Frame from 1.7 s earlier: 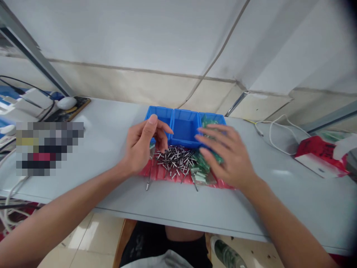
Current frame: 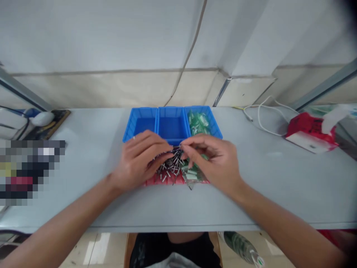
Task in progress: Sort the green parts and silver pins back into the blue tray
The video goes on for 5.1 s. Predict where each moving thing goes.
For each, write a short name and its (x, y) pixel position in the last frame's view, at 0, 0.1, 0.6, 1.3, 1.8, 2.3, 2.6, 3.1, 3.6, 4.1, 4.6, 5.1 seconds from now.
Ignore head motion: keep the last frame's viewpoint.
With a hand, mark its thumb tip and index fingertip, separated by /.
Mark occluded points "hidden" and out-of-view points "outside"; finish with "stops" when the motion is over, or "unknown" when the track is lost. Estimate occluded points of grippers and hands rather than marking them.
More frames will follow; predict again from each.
silver pin: (177, 149) (173, 149) (175, 146) (180, 127) stops
green bag of small parts: (203, 153) (203, 153) (203, 153) (203, 153) (206, 154) (182, 147) (175, 148) (176, 148) (170, 139) (208, 115) (198, 118) hidden
green bag of small parts: (211, 157) (211, 157) (211, 157) (211, 157) (211, 157) (211, 157) (211, 157) (211, 157) (211, 157) (211, 157) (211, 157) (207, 151)
left hand: (169, 153)/(174, 146) (168, 152)/(174, 150) (171, 155)/(171, 154) (150, 133)/(157, 130) (156, 138)/(163, 138) (168, 156)/(181, 140) (168, 156)/(181, 139) (164, 149)/(159, 111) (164, 149)/(160, 158) (156, 139)/(163, 134) (158, 142)/(165, 138) (158, 146)/(166, 139)
right hand: (183, 147)/(181, 145) (181, 151)/(179, 150) (180, 156)/(180, 152) (192, 155)/(182, 150) (197, 148)/(189, 149) (192, 139)/(196, 136) (186, 146)/(185, 137) (189, 148)/(178, 148) (182, 160)/(172, 154) (213, 118)/(212, 110) (204, 125)/(201, 112) (221, 155)/(205, 147)

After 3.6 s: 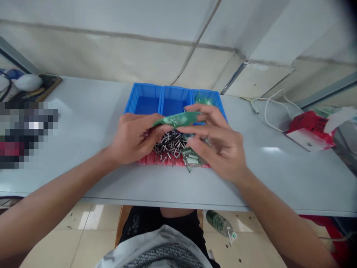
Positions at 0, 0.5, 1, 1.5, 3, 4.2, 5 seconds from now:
green bag of small parts: (177, 120) (218, 101) (207, 102) hidden hidden hidden hidden
green bag of small parts: (217, 142) (217, 142) (217, 142) (212, 136) (180, 131) (206, 101) hidden
green bag of small parts: (193, 159) (193, 159) (193, 159) (193, 159) (193, 159) (199, 159) (168, 179)
silver pin: (189, 170) (189, 170) (189, 170) (189, 170) (189, 170) hidden (202, 181)
left hand: (171, 128)/(164, 138) (162, 117)/(169, 114) (163, 122)/(171, 118) (164, 125)/(173, 119) (174, 137)/(168, 137) (188, 168)/(197, 164) (170, 137)/(181, 138)
right hand: (189, 141)/(180, 133) (223, 104)/(223, 96) (214, 110)/(211, 97) (226, 143)/(212, 133) (187, 134)/(181, 112) (207, 114)/(204, 109) (212, 200)/(201, 202)

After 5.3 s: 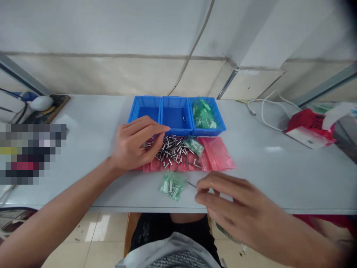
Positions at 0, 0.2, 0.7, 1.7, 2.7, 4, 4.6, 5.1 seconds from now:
green bag of small parts: (172, 185) (172, 185) (172, 184) hidden (186, 139) hidden hidden hidden
green bag of small parts: (194, 146) (194, 146) (194, 146) (194, 146) hidden (196, 126) (185, 146) (213, 107)
silver pin: (192, 185) (181, 127) (171, 112) hidden hidden hidden hidden hidden
left hand: (162, 133)/(171, 132) (156, 126)/(165, 124) (162, 131)/(167, 124) (168, 140)/(184, 130) (174, 139)/(178, 147) (167, 135)/(179, 122) (176, 138)/(170, 153) (165, 127)/(164, 145)
right hand: (206, 197)/(199, 203) (192, 129)/(184, 133) (172, 201)/(161, 186) unknown

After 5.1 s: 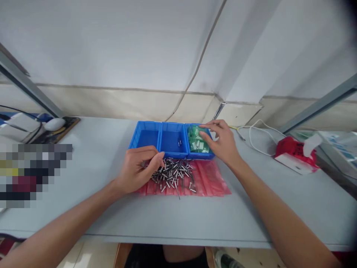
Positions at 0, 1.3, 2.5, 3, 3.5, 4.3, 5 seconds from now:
green bag of small parts: hidden (179, 146) (210, 129) (197, 137) (199, 133) hidden hidden
left hand: (164, 154)/(162, 169) (163, 158)/(171, 139) (162, 155)/(168, 172) (162, 153)/(164, 169) (161, 154)/(166, 145) (160, 153)/(166, 148) (160, 153)/(165, 151)
right hand: (203, 133)/(201, 128) (185, 152)/(184, 142) (205, 133)/(211, 119) (197, 139)/(195, 131) (175, 176)/(166, 172) (194, 144)/(189, 138) (174, 172)/(164, 169)

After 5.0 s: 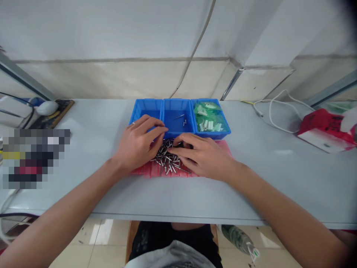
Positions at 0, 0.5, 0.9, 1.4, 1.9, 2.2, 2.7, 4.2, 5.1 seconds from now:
silver pin: hidden hidden (177, 144) (179, 139) (176, 138) (177, 139) (182, 142) (179, 139) (179, 122)
left hand: (162, 134)/(168, 131) (163, 134)/(169, 131) (163, 135)/(170, 132) (176, 152)/(176, 142) (167, 137)/(167, 140) (172, 144)/(168, 142) (158, 133)/(163, 138) (169, 144)/(173, 142) (159, 132)/(162, 134)
right hand: (179, 153)/(168, 150) (181, 153)/(170, 152) (184, 146)/(176, 148) (186, 141)/(178, 142) (184, 139)/(183, 139) (186, 140)/(186, 139) (182, 139)/(184, 142) (187, 140)/(190, 136) (197, 126)/(194, 114)

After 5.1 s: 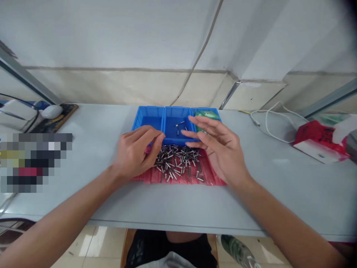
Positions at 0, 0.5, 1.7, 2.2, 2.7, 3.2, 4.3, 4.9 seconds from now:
silver pin: (181, 130) (181, 121) stops
silver pin: hidden hidden (174, 147) (181, 142) (180, 147) (180, 147) (171, 123) (171, 123)
left hand: (161, 139)/(164, 141) (164, 143)/(165, 146) (166, 145)/(165, 149) (174, 153)/(172, 146) (173, 152)/(171, 150) (174, 155)/(171, 152) (166, 145)/(166, 147) (165, 148)/(166, 151)
right hand: (198, 135)/(195, 123) (181, 158)/(172, 156) (185, 151)/(174, 154) (188, 144)/(189, 143) (188, 149)/(187, 145) (187, 150)/(186, 147) (178, 162)/(172, 162) (180, 155)/(175, 156)

